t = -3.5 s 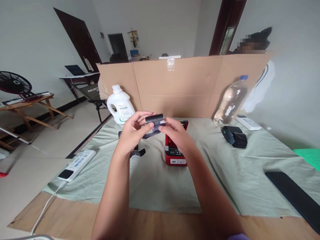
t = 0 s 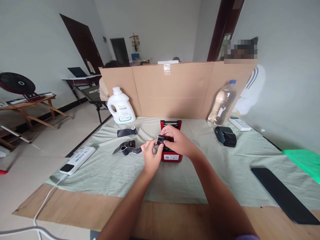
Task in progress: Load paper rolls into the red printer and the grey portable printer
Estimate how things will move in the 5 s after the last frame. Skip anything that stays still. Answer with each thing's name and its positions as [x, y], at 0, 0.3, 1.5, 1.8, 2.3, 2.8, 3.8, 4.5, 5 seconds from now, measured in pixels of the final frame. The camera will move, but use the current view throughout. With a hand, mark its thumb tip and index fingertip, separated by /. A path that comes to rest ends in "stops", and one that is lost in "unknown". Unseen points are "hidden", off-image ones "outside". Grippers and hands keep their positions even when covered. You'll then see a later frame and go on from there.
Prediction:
black paper roll with crinkled tail: [163, 140] [163, 140] [172, 148] [172, 151] stops
black paper roll with smooth tail: [130, 131] [130, 131] [130, 131] [130, 131] [130, 131] [130, 131] [131, 131] [110, 147] [107, 150]
left hand: [160, 144]/[160, 142] [160, 145]/[159, 152] [171, 151]/[175, 161] [171, 156]/[175, 168] [171, 161]/[175, 172] [160, 142]/[159, 143] [134, 131]/[137, 126] [110, 143]/[114, 137] [160, 141]/[163, 139]
right hand: [165, 142]/[162, 135] [166, 143]/[159, 136] [176, 128]/[175, 130] [177, 123]/[178, 121] [179, 139]/[180, 132] [180, 141]/[179, 132] [183, 141]/[182, 136] [183, 141]/[181, 136] [183, 148]/[181, 139]

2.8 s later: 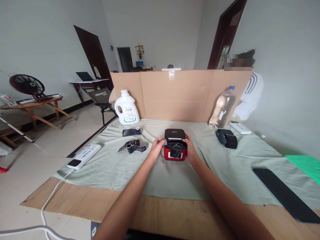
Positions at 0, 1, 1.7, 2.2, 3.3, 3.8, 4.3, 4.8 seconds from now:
red printer with black lid: [175, 145] [175, 145] [176, 145] [177, 145] [130, 127] stops
dark grey portable printer: [226, 139] [226, 139] [226, 139] [226, 139] [226, 139] [226, 139] [225, 138] [213, 138]
black paper roll with crinkled tail: [176, 151] [176, 151] [176, 151] [176, 152] [127, 128] [127, 123] [125, 126] [125, 126]
black paper roll with smooth tail: [134, 131] [135, 131] [115, 145] [113, 148] stops
left hand: [164, 140]/[163, 142] [139, 131]/[142, 126] [116, 141]/[120, 136] [164, 140]/[166, 139] [123, 122]/[125, 124] [124, 121]/[125, 116] [177, 172]/[180, 161] [177, 174]/[180, 163]
right hand: [183, 140]/[182, 132] [186, 140]/[185, 136] [186, 140]/[184, 137] [187, 146]/[184, 139] [129, 129]/[134, 119] [154, 138]/[154, 130] [224, 142]/[242, 139] [207, 139]/[225, 130]

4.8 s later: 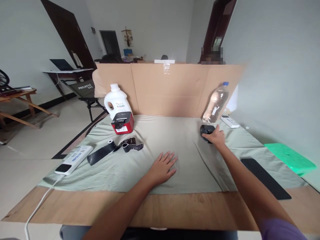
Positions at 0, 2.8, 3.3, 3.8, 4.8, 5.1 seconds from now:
dark grey portable printer: [207, 133] [171, 141] [171, 141] [174, 145] stops
right hand: [202, 134]/[219, 126] [171, 141]/[183, 133] [167, 146]/[181, 133] [178, 141]/[186, 133] [182, 143]/[182, 138] [182, 143]/[182, 139]

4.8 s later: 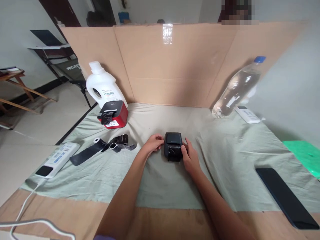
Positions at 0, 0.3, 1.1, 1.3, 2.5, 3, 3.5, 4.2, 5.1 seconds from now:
dark grey portable printer: [174, 146] [173, 146] [173, 145] [172, 145] [173, 143] [173, 141] [174, 139] [173, 145] [174, 145]
black paper roll with curled tail: [174, 152] [173, 152] [173, 148] [173, 148] [102, 161] stops
small black paper roll: [122, 139] [122, 139] [122, 139] [122, 139] [122, 139] [123, 138] [132, 130] [174, 138] [173, 139]
left hand: [164, 143]/[164, 141] [163, 141]/[166, 135] [166, 136]/[168, 131] [166, 136]/[168, 132] [164, 138]/[166, 135] unknown
right hand: [183, 146]/[184, 138] [183, 147]/[183, 139] [182, 147]/[179, 139] [184, 144]/[179, 138] [100, 164]/[99, 162] [127, 140]/[125, 132] [134, 139]/[132, 126] [175, 134]/[173, 130] [174, 138]/[171, 134]

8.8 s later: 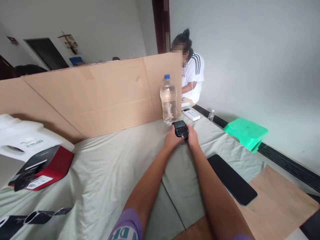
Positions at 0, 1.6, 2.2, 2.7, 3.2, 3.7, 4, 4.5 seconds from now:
red printer with black lid: [46, 168] [48, 166] [105, 162] [117, 168] stops
black paper roll with crinkled tail: [26, 179] [5, 186] outside outside outside stops
left hand: [185, 138]/[174, 124] [14, 175]/[27, 171] [73, 186]/[77, 166] [95, 188]/[97, 171] [96, 189]/[96, 171] [95, 187]/[101, 175] [94, 182]/[103, 176] [87, 186]/[100, 178]
right hand: [190, 124]/[184, 125] [40, 179]/[51, 157] [104, 183]/[108, 159] [120, 185]/[123, 162] [123, 184]/[128, 161] [123, 184]/[126, 162] [123, 184]/[124, 164] [123, 184]/[123, 164]

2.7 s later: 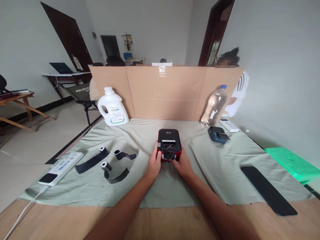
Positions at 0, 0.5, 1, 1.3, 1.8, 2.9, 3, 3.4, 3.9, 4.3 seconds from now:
black paper roll with crinkled tail: [169, 152] [161, 151] [161, 151] [161, 151] [161, 151] [161, 151] [161, 151] [155, 143] [149, 157] [159, 149]
right hand: [172, 156]/[177, 141] [173, 156]/[180, 142] [173, 156]/[178, 143] [174, 156]/[178, 143] [174, 157]/[177, 143] [176, 146]/[178, 133] [178, 140]/[177, 130] [175, 134]/[173, 135] [174, 131]/[174, 135] [171, 141]/[166, 140]

